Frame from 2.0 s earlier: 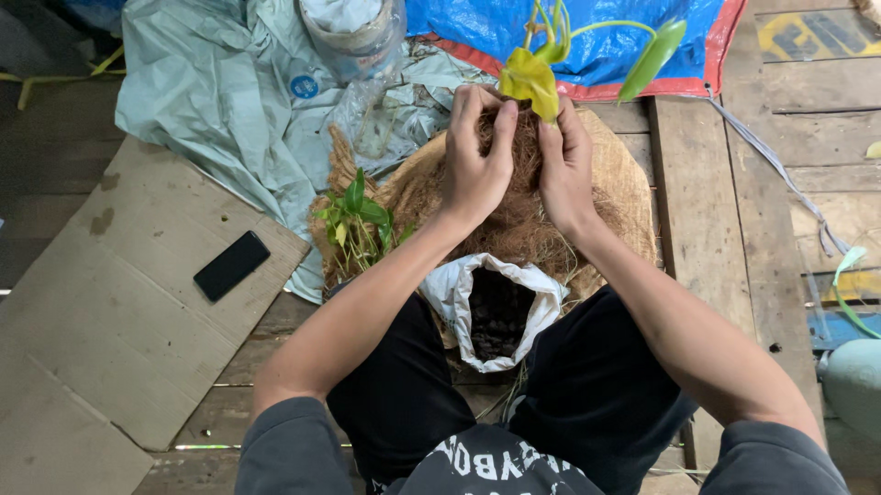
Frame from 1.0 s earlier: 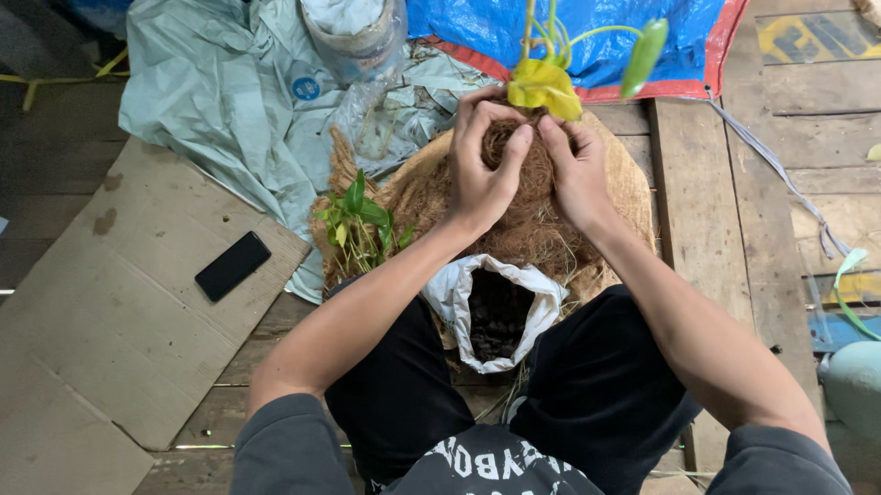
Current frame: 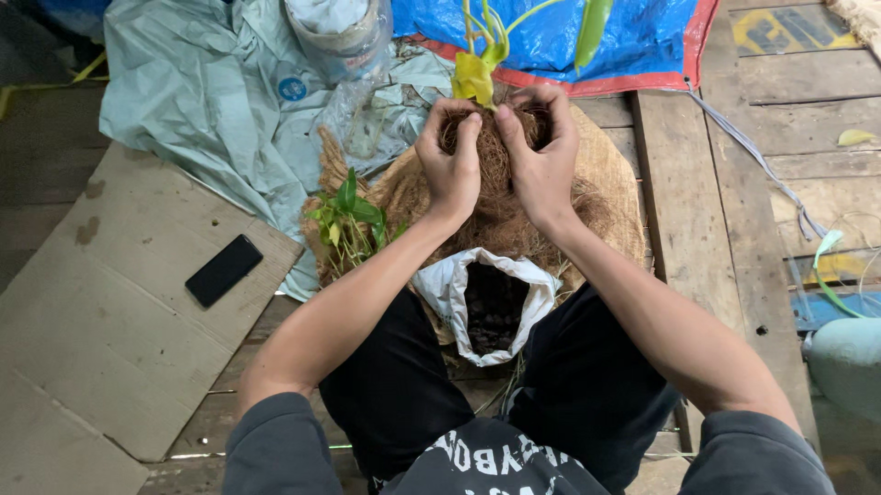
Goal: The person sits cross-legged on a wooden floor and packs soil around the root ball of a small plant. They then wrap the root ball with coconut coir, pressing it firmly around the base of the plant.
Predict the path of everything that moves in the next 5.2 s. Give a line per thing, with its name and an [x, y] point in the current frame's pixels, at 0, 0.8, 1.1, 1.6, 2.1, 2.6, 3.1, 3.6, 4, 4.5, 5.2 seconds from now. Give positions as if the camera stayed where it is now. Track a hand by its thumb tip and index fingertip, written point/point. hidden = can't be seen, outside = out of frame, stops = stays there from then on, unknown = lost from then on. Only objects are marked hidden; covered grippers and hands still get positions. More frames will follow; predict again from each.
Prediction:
leafy plant with coir-wrapped root ball: [493, 135] [498, 148] [500, 145] [512, 124] [510, 111] [531, 102] [542, 123] [522, 134] [523, 123] [522, 115] [529, 135]
left hand: [473, 117]/[474, 117] [466, 119]/[473, 119] [477, 121]/[477, 106] [478, 95]/[480, 102] [484, 89]/[495, 86] [501, 112]/[518, 56] [499, 126]/[494, 93] [487, 109]/[515, 95] [484, 110]/[512, 102] [487, 103]/[500, 95] [494, 109]/[518, 109]
right hand: [500, 111]/[517, 102] [493, 126]/[517, 101] [499, 124]/[520, 109] [576, 112]/[615, 71] [519, 120]/[530, 70] [508, 109]/[522, 84] [568, 106]/[562, 92] [534, 122]/[524, 98] [538, 120]/[543, 85] [544, 114]/[552, 78] [552, 110]/[541, 105]

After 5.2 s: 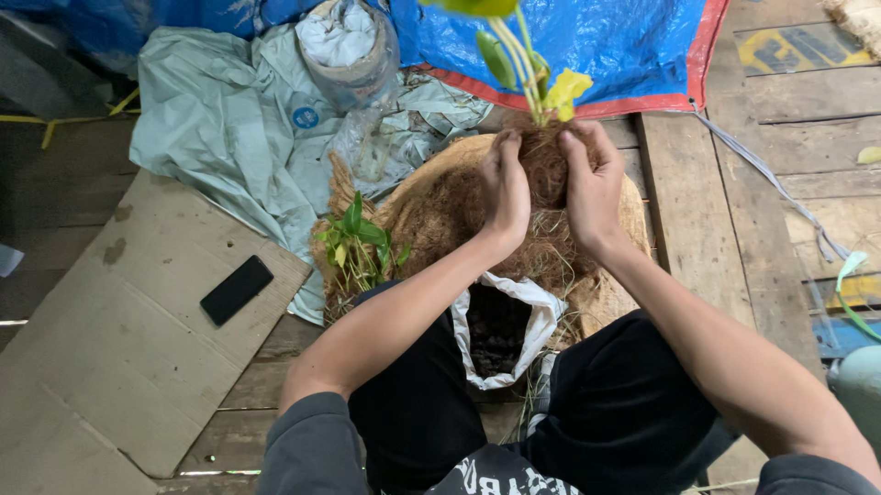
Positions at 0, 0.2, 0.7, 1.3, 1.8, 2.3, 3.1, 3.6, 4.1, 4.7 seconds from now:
leafy plant with coir-wrapped root ball: [545, 159] [547, 162] [551, 154] [550, 155] [539, 167] [542, 170] [521, 145] [536, 155] stops
left hand: [510, 136]/[533, 136] [515, 135]/[527, 127] [513, 143]/[494, 93] [532, 140]/[535, 106] [518, 143]/[528, 127] [525, 148]/[534, 130] [491, 128]/[503, 123] [528, 137]/[530, 114] [526, 137]/[530, 107] [524, 143]/[531, 120]
right hand: [567, 135]/[556, 131] [570, 136]/[560, 130] [580, 127]/[571, 121] [572, 131]/[562, 125] [552, 134]/[549, 123] [548, 139]/[549, 102] [558, 144]/[540, 114] [552, 139]/[549, 126] [554, 143]/[547, 135] [556, 148]/[540, 131]

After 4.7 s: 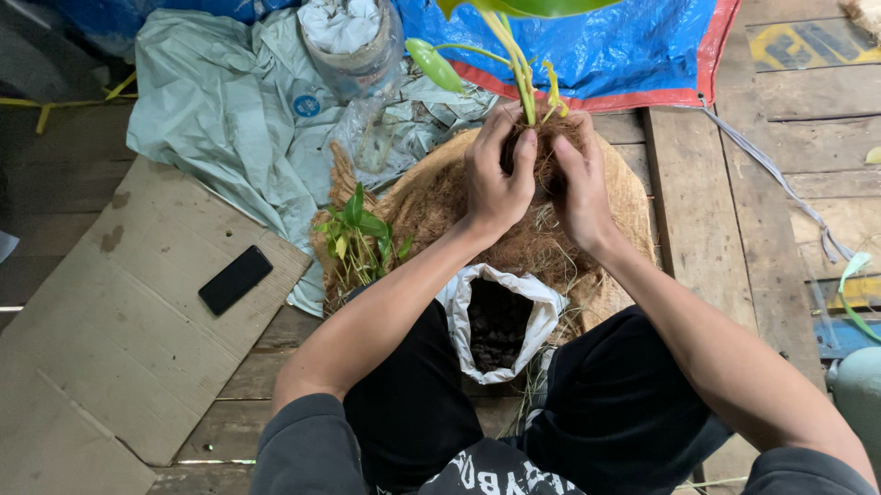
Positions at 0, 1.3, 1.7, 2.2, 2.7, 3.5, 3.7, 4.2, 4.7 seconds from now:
leafy plant with coir-wrapped root ball: [542, 151] [538, 169] [543, 170] [548, 170] [550, 161] [548, 163] [549, 165] [550, 169] [576, 179]
left hand: [530, 134]/[538, 108] [517, 156]/[541, 127] [519, 154]/[542, 127] [535, 142]/[548, 117] [530, 145]/[543, 116] [537, 149]/[538, 121] [540, 152]/[537, 122] [523, 143]/[538, 131] [553, 149]/[570, 143]
right hand: [563, 138]/[548, 120] [552, 140]/[539, 125] [554, 143]/[545, 122] [569, 139]/[557, 123] [585, 126]/[555, 118] [581, 128]/[545, 127] [583, 131]/[544, 129] [590, 132]/[548, 125] [604, 147]/[583, 133]

